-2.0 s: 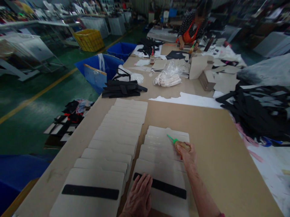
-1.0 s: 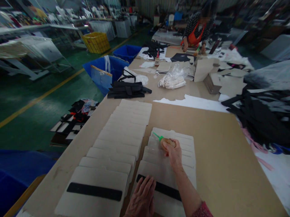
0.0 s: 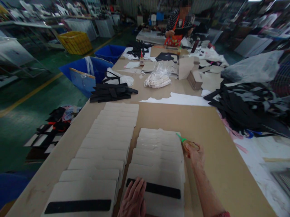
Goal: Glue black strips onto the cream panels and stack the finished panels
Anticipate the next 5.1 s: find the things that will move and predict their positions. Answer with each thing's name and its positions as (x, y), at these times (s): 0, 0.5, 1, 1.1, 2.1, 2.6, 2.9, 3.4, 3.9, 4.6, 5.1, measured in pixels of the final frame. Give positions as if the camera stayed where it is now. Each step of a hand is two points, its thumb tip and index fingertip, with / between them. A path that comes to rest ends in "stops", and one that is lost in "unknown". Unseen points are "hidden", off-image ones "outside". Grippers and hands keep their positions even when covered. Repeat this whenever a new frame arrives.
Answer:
glue bottle with green nozzle: (189, 146) (180, 143) (175, 140) (174, 140) (165, 137) (157, 137) (153, 137) (174, 154) outside outside (122, 216)
left hand: (140, 198)/(147, 183) (140, 198)/(147, 183) (141, 198)/(147, 184) (141, 198)/(147, 184) (141, 199)/(147, 184) (141, 200)/(147, 184) (140, 200)/(147, 184) (145, 206)/(148, 188) outside/(94, 212) outside/(66, 200) outside/(66, 199)
right hand: (186, 143)/(192, 144) (177, 141)/(183, 140) (171, 139)/(177, 138) (171, 139)/(177, 137) (163, 137)/(167, 134) (154, 136)/(159, 133) (151, 136)/(156, 132) (175, 152)/(173, 147) outside/(144, 216) outside/(132, 209) outside/(131, 207)

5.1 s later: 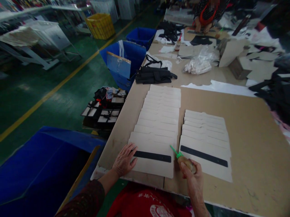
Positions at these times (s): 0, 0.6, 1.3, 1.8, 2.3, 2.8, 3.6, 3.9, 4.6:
glue bottle with green nozzle: (185, 163) (176, 165) (160, 160) (149, 157) (140, 154) (170, 157) (175, 156) (165, 152) (145, 146)
left hand: (135, 158)/(138, 147) (135, 158)/(138, 148) (135, 159)/(136, 149) (135, 159)/(136, 151) (133, 159)/(135, 154) (132, 157)/(135, 149) stops
right hand: (183, 162)/(189, 161) (173, 164)/(180, 162) (156, 160)/(164, 158) (145, 158)/(153, 155) (136, 154)/(144, 151) (169, 156)/(176, 157) (171, 154)/(179, 155) (161, 152)/(170, 151) (142, 147)/(149, 145)

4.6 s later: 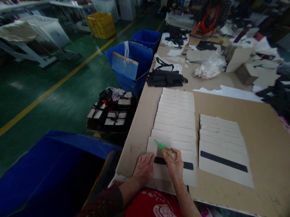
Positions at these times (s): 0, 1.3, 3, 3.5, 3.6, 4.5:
glue bottle with green nozzle: (168, 152) (203, 155) hidden (200, 149) (205, 147) (189, 142)
right hand: (166, 153)/(171, 150) (201, 152)/(208, 154) unknown

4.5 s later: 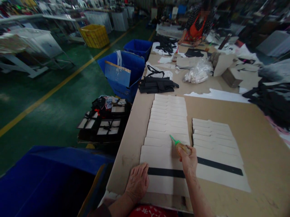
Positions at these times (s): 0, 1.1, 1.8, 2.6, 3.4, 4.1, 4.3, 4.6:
glue bottle with green nozzle: (183, 149) hidden (195, 145) (194, 143) (176, 136) (161, 132) (163, 133) (194, 136)
left hand: (145, 175)/(149, 166) (145, 176)/(149, 166) (141, 140)/(145, 134) (143, 136)/(149, 129) stops

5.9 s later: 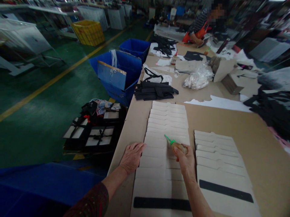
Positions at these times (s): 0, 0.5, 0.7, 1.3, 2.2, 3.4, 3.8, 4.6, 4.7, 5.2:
glue bottle with green nozzle: (178, 148) (164, 146) (162, 146) (198, 152) hidden (181, 143) (178, 141) (166, 139) (165, 139) (171, 142)
left hand: (140, 153)/(146, 146) (140, 153)/(147, 145) (140, 153)/(147, 145) (138, 152)/(145, 145) (139, 153)/(146, 145) (139, 153)/(146, 145) (139, 153)/(147, 145) (140, 153)/(147, 145) (140, 153)/(147, 145) (136, 149)/(141, 141)
right hand: (176, 147)/(181, 145) (162, 145)/(167, 143) (159, 145)/(164, 143) (196, 148)/(203, 150) unknown

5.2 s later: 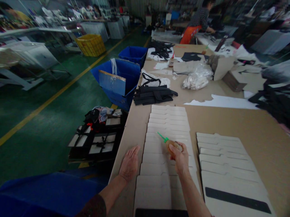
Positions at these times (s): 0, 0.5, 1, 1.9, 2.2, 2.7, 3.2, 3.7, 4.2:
glue bottle with green nozzle: (172, 146) (201, 149) (197, 147) (181, 142) (176, 141) (165, 139) (165, 139) (165, 140) (199, 140)
left hand: (137, 156)/(142, 146) (144, 138)/(149, 131) stops
right hand: (171, 144)/(176, 143) (199, 145)/(206, 146) (194, 143)/(200, 143) (178, 140)/(184, 138) (173, 139)/(178, 138) (163, 137)/(167, 136) (162, 137)/(166, 136) (165, 137)/(169, 136) (196, 136)/(203, 137)

